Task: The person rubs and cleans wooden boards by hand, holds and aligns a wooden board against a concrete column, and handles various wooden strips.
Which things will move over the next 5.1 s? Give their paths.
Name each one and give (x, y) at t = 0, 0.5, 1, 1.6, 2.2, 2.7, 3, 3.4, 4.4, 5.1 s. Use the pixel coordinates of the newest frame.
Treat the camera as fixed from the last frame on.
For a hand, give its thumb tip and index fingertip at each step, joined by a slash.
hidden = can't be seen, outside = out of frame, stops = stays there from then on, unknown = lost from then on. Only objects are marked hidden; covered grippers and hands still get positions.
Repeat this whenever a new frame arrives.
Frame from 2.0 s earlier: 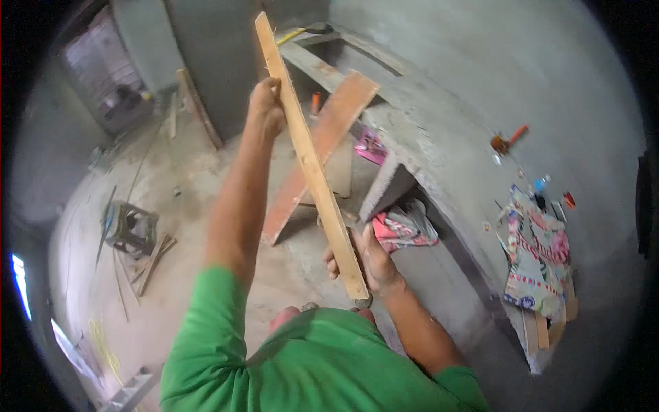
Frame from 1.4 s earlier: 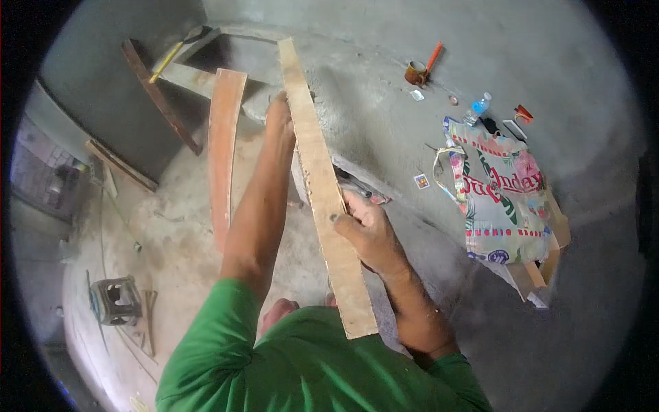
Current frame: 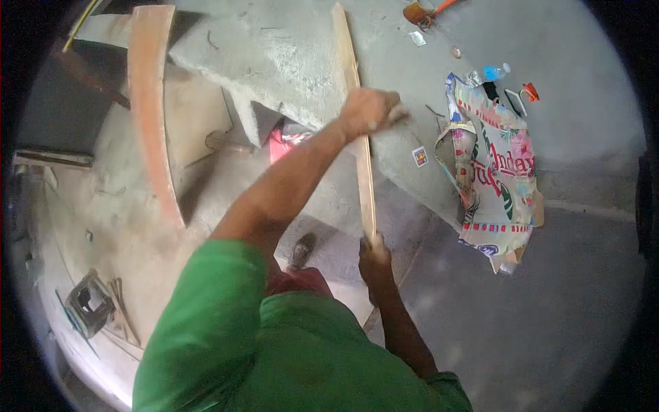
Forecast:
long narrow pale plywood strip: (361, 144) (368, 144) (382, 147) (373, 140) (374, 167) (373, 151) (367, 126) (385, 128) (401, 194) (379, 147)
left hand: (408, 115)/(391, 109) (411, 107)/(398, 102) (425, 117)/(410, 113) (414, 104)/(399, 100) (414, 151)/(405, 144) (418, 132)/(405, 130) (408, 101)/(399, 96) (308, 54)/(362, 58) (426, 148)/(421, 118) (375, 88)/(368, 77)
right hand: (364, 246)/(367, 244) (374, 240)/(376, 237) (381, 239)/(383, 238) (378, 231)/(380, 230) (378, 270)/(382, 258) (380, 262)/(385, 255) (374, 234)/(379, 231) (394, 269)/(376, 268) (394, 275)/(390, 272) (382, 262)/(385, 255)

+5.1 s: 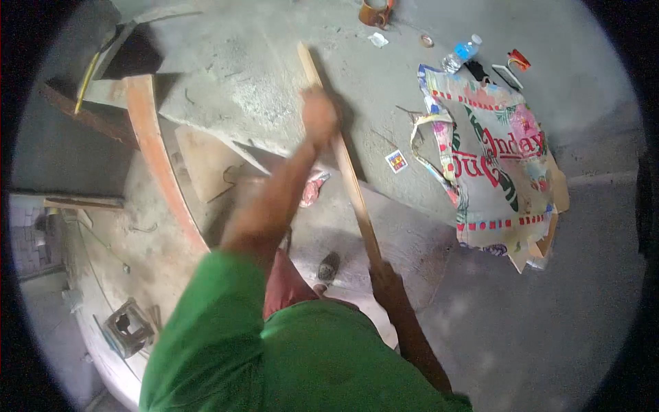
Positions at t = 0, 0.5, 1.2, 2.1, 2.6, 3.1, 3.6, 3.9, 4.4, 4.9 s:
long narrow pale plywood strip: (343, 160) (335, 165) (335, 174) (279, 189) (298, 188) (313, 170) (350, 197) (317, 159) (335, 133) (328, 133)
left hand: (330, 103)/(321, 95) (323, 106)/(315, 100) (313, 120)/(302, 107) (263, 91)/(273, 94) (258, 82)/(278, 82) (281, 106)/(291, 112) (394, 155)/(379, 130) (327, 90)/(318, 98) (347, 65)/(337, 74) (333, 57)/(326, 58)
right hand: (369, 274)/(372, 267) (365, 280)/(369, 277) (370, 293)/(374, 290) (369, 312)/(279, 305) (396, 358)/(322, 340) (350, 314)/(358, 267) (391, 321)/(396, 311) (372, 283)/(376, 273) (375, 259)/(377, 255) (373, 255)/(376, 255)

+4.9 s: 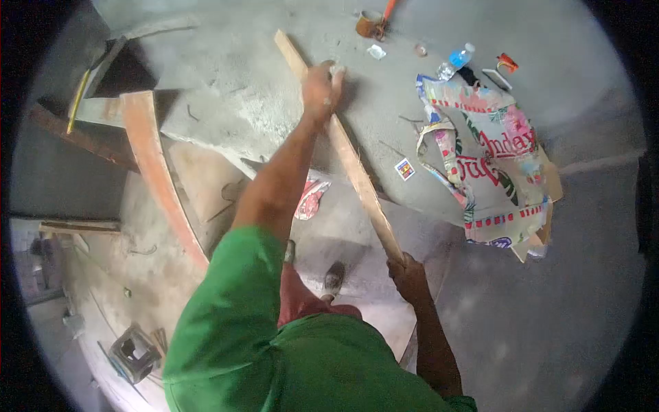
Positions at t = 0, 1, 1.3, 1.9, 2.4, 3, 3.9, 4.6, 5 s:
long narrow pale plywood strip: (344, 147) (346, 206) (346, 169) (333, 181) (327, 191) (352, 225) (340, 194) (318, 141) (275, 97)
left hand: (344, 72)/(334, 73) (360, 154)/(342, 127) (343, 116)/(331, 88) (310, 135)/(298, 113) (282, 119)/(314, 112) (262, 119)/(303, 107) (303, 152)/(318, 146) (293, 89)/(282, 83) (252, 59)/(276, 63)
right hand: (393, 260)/(395, 260) (382, 318)/(380, 317) (382, 287)/(384, 285) (388, 295)/(391, 290) (394, 306)/(350, 305) (506, 347)/(391, 409) (401, 308)/(381, 295) (381, 266)/(382, 254) (334, 223)/(338, 171)

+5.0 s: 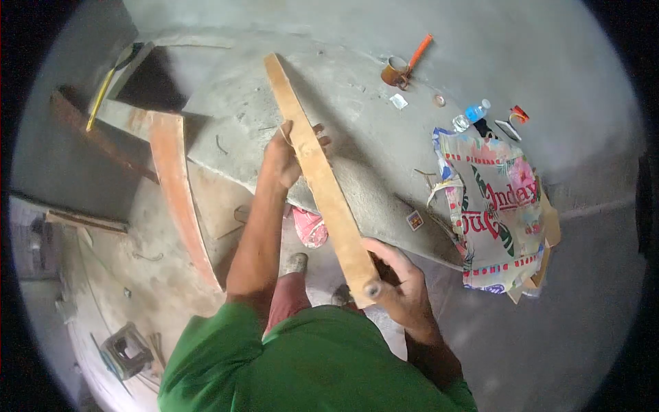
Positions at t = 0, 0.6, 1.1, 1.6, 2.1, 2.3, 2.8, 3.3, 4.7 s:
long narrow pale plywood strip: (316, 168) (355, 228) (373, 256) (348, 257) (335, 267) (337, 269) (354, 233) (332, 168) (314, 131)
left hand: (292, 117)/(312, 120) (313, 171)/(323, 166) (307, 191)/(333, 188) (308, 215)/(322, 199) (307, 236)/(323, 220) (310, 242)/(320, 222) (355, 246)/(357, 226) (327, 138)/(298, 121) (306, 112)/(285, 92)
right hand: (364, 291)/(366, 243) (403, 337)/(373, 322) (419, 362)/(391, 357) (403, 349)/(384, 343) (399, 349)/(387, 313) (403, 345)/(390, 308) (394, 290)/(384, 275) (394, 264)/(396, 247) (376, 226)/(376, 215)

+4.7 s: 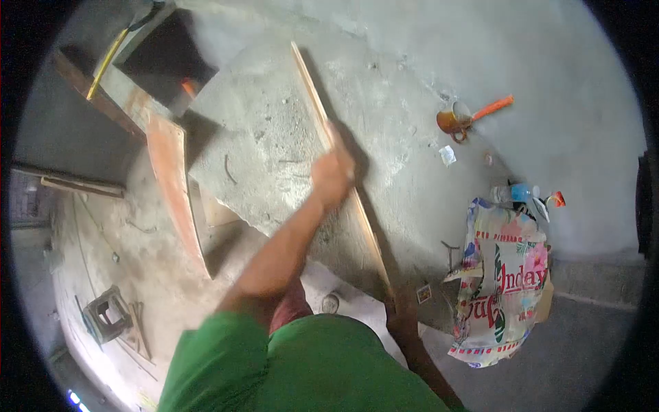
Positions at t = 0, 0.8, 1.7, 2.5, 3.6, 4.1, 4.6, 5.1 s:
long narrow pale plywood strip: (348, 185) (361, 201) (378, 276) (368, 243) (350, 311) (359, 411) stops
left hand: (344, 156)/(322, 124) (365, 163)/(351, 138) (400, 255)/(384, 222) (376, 199)/(362, 165) (326, 278)/(346, 265) (308, 371)/(361, 338) (308, 374)/(356, 340) (322, 379)/(365, 357)
right hand: (387, 304)/(390, 292) (389, 311)/(399, 314) (391, 366)/(395, 360) (387, 333)/(392, 331) (371, 381)/(350, 369) outside outside outside

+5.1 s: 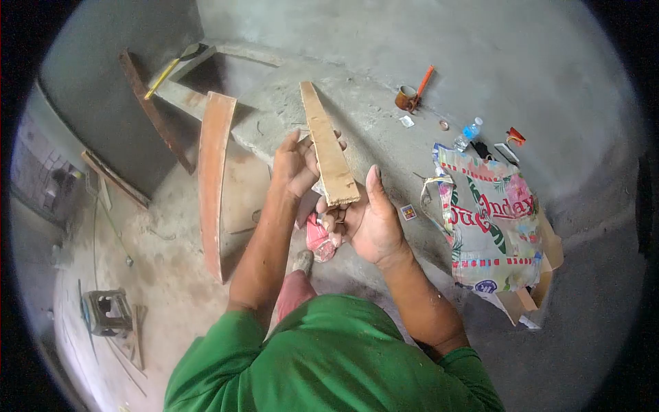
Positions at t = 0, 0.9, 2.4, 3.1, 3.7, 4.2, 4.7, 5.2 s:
long narrow pale plywood strip: (324, 139) (332, 146) (361, 150) (348, 185) (320, 158) (325, 163) (301, 159) (219, 200)
left hand: (302, 130)/(331, 131) (291, 124)/(329, 127) (326, 122)/(349, 132) (347, 229)/(352, 230) (239, 310)/(240, 312) (283, 372)/(287, 374) (225, 345)/(226, 345) (209, 381)/(213, 382)
right hand: (385, 166)/(327, 187) (379, 185)/(327, 203) (423, 191)/(370, 182) (394, 268)/(385, 276) (363, 223)/(372, 203) (365, 227)/(367, 202) (349, 222)/(358, 204) (209, 300)/(211, 293)

